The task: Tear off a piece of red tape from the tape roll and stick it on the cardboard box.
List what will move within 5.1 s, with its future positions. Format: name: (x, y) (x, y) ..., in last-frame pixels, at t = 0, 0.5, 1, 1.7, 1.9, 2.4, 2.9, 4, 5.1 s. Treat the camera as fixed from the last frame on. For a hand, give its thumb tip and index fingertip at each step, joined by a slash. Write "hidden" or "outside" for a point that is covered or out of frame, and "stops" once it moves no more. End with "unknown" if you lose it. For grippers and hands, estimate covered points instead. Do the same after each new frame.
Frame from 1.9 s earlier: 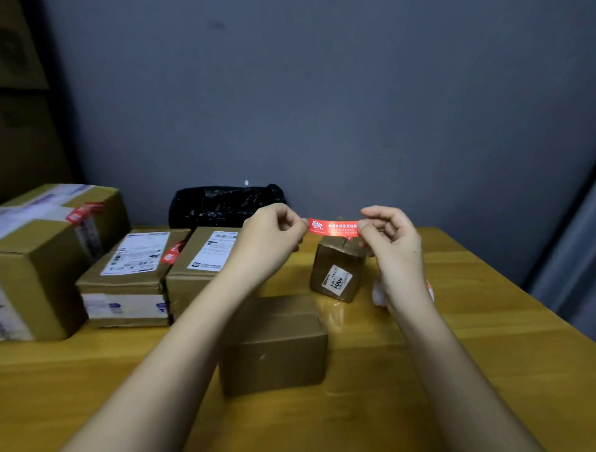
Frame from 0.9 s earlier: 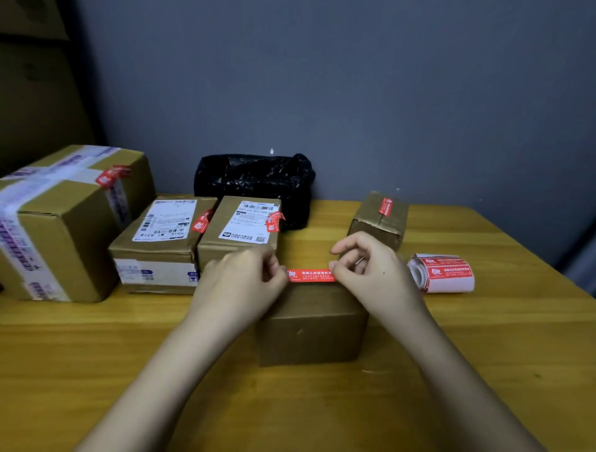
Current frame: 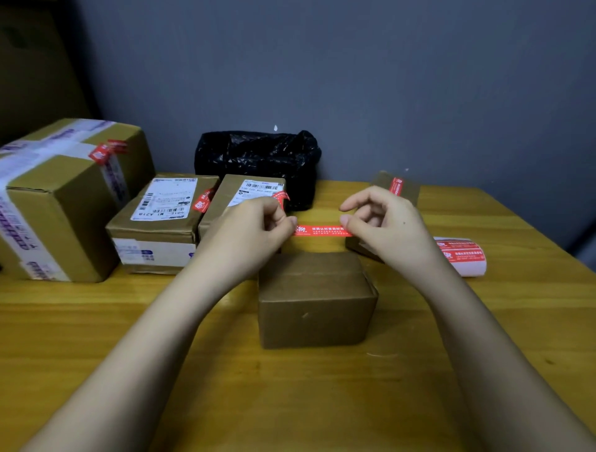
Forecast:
red sticker strip: (321, 230) (317, 264) (313, 273) (311, 276) (313, 276) (316, 276) (341, 198) stops
small plain cardboard box: (315, 300) (315, 300) (315, 300) (315, 300) (315, 300) (315, 300) (315, 300) (356, 284) (337, 194)
left hand: (297, 213)/(280, 233) (295, 244)/(277, 259) (297, 248)/(277, 252) (291, 263)/(272, 264) (290, 265)/(263, 267) (309, 318)/(302, 269) (291, 325)/(267, 280) (332, 276)/(331, 204) (341, 176)/(312, 167)
right hand: (340, 216)/(341, 210) (333, 247)/(335, 239) (326, 252)/(324, 244) (324, 259)/(322, 253) (327, 249)/(325, 245) (323, 316)/(314, 256) (317, 321)/(323, 252) (363, 294)/(369, 227) (341, 216)/(357, 177)

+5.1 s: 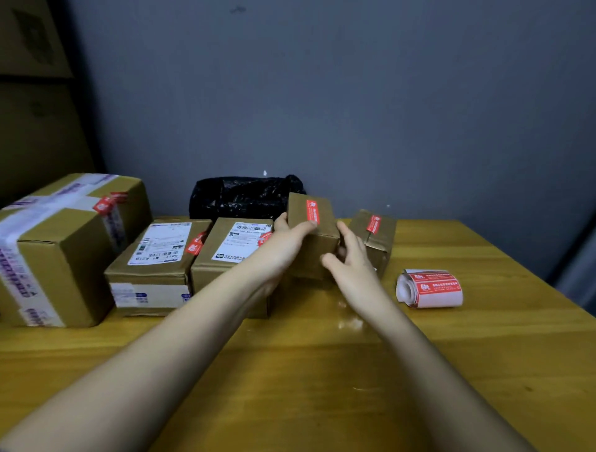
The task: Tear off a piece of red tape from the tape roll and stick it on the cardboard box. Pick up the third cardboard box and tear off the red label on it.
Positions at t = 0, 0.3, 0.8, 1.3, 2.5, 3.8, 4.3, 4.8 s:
small plain cardboard box: (313, 237) (317, 243) (328, 259) (321, 255) (315, 271) stops
cardboard box with QR shipping label: (231, 259) (231, 259) (231, 259) (231, 259) (224, 269) (234, 236) (210, 225) (250, 216)
left hand: (319, 219)/(295, 210) (321, 232)/(292, 221) (324, 248)/(305, 239) (320, 252)/(297, 244) (230, 241)/(218, 217) (232, 202)/(237, 215) (158, 192)/(215, 207) (173, 197)/(239, 220)
right hand: (322, 254)/(335, 219) (315, 265)/(338, 228) (333, 270)/(352, 239) (323, 272)/(344, 239) (252, 251)/(272, 222) (255, 223)/(250, 197) (297, 185)/(324, 156) (313, 206)/(317, 203)

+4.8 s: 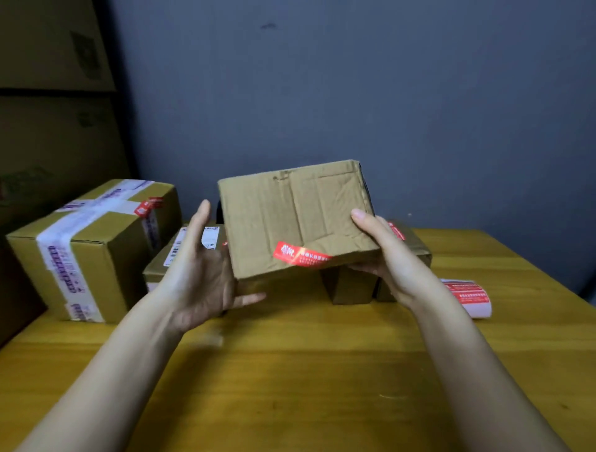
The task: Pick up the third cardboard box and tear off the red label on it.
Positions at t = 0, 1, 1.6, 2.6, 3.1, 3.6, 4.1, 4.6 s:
cardboard box with QR shipping label: (298, 222) (295, 228) (292, 228) (299, 229) (292, 225) (286, 222) (279, 221) (295, 231)
red sticker strip: (302, 255) (302, 255) (302, 255) (313, 240) (313, 239) (314, 243) (322, 236) (366, 217)
left hand: (214, 203)/(271, 225) (239, 215)/(281, 238) (252, 239)/(284, 241) (267, 254)/(276, 239) (265, 257)/(258, 231) (274, 264)/(224, 222) (254, 257)/(225, 225) (256, 245)/(254, 232)
right hand: (345, 214)/(345, 210) (345, 221)/(363, 206) (320, 257)/(304, 237) (336, 243)/(330, 243) (339, 243)/(337, 243) (335, 240)/(341, 249) (342, 241)/(347, 246) (394, 220)/(393, 228)

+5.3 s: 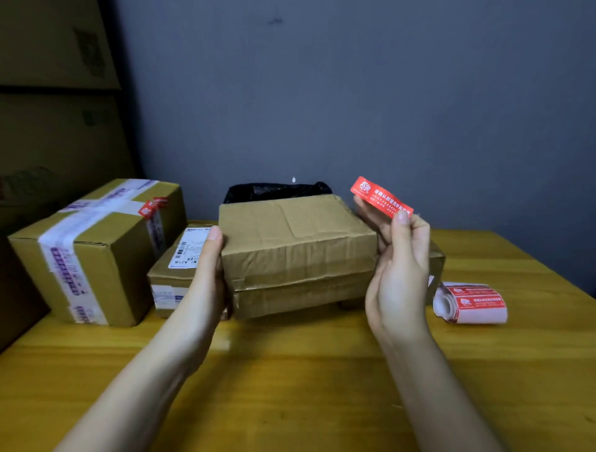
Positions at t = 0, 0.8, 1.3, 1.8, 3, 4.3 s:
cardboard box with QR shipping label: (298, 255) (280, 263) (334, 314) (346, 318) stops
red sticker strip: (382, 199) (363, 180) (379, 201) (374, 213) (352, 226) (343, 279)
left hand: (221, 220)/(248, 222) (249, 325)/(226, 211) (294, 323)/(283, 252) (316, 322)/(302, 258) (323, 217)/(321, 228) (322, 256)/(310, 262)
right hand: (400, 212)/(386, 208) (382, 187)/(376, 192) (405, 196)/(401, 208) (397, 205)/(397, 217) (372, 221)/(379, 230) (356, 262)/(373, 279)

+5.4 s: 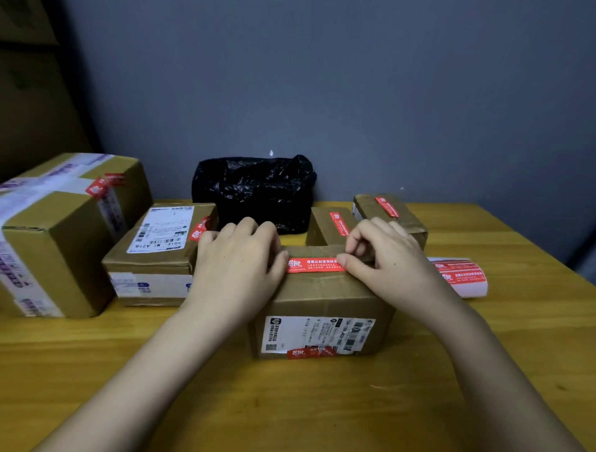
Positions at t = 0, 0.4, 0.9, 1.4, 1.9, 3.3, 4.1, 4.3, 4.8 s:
cardboard box with QR shipping label: (319, 303) (319, 303) (319, 303) (319, 303) (319, 303) (315, 307) (316, 253) (311, 240) (291, 232)
left hand: (286, 245)/(275, 245) (307, 299)/(306, 255) (308, 326)/(298, 268) (298, 327)/(284, 264) (283, 323)/(266, 270) (272, 291)/(278, 232) (259, 295)/(236, 178) (270, 267)/(239, 166) (256, 254)/(214, 180)
right hand: (337, 254)/(349, 253) (322, 293)/(314, 244) (318, 333)/(321, 262) (329, 324)/(337, 257) (341, 339)/(352, 266) (354, 293)/(352, 228) (377, 208)/(345, 219) (377, 181)/(353, 195) (379, 218)/(370, 190)

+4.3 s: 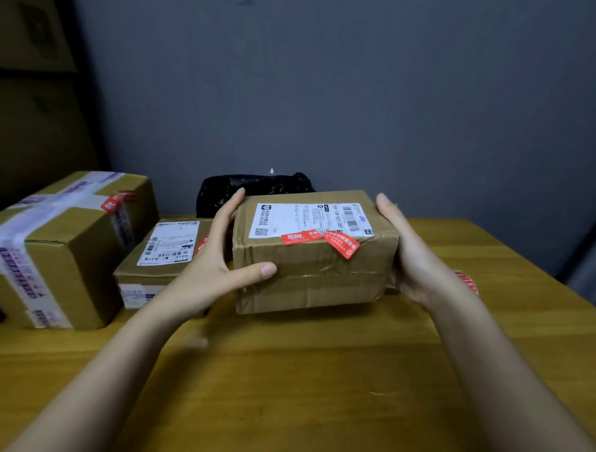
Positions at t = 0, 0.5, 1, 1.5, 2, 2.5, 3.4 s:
cardboard box with QR shipping label: (314, 252) (295, 244) (284, 254) (282, 247) (280, 248) (274, 245) (269, 238)
creased red sticker: (321, 240) (321, 240) (302, 254) (303, 260) (304, 259) (301, 258) (297, 251)
left hand: (277, 276)/(247, 184) (264, 264)/(223, 197) (264, 278)/(215, 207) (270, 283)/(213, 209) (269, 284)/(212, 211) (268, 281)/(205, 210) (265, 279)/(197, 211)
right hand: (372, 198)/(350, 210) (375, 231)/(366, 206) (327, 259)/(337, 242) (334, 259)/(336, 255) (331, 263)/(324, 249) (302, 261)/(310, 239) (327, 248)/(325, 225)

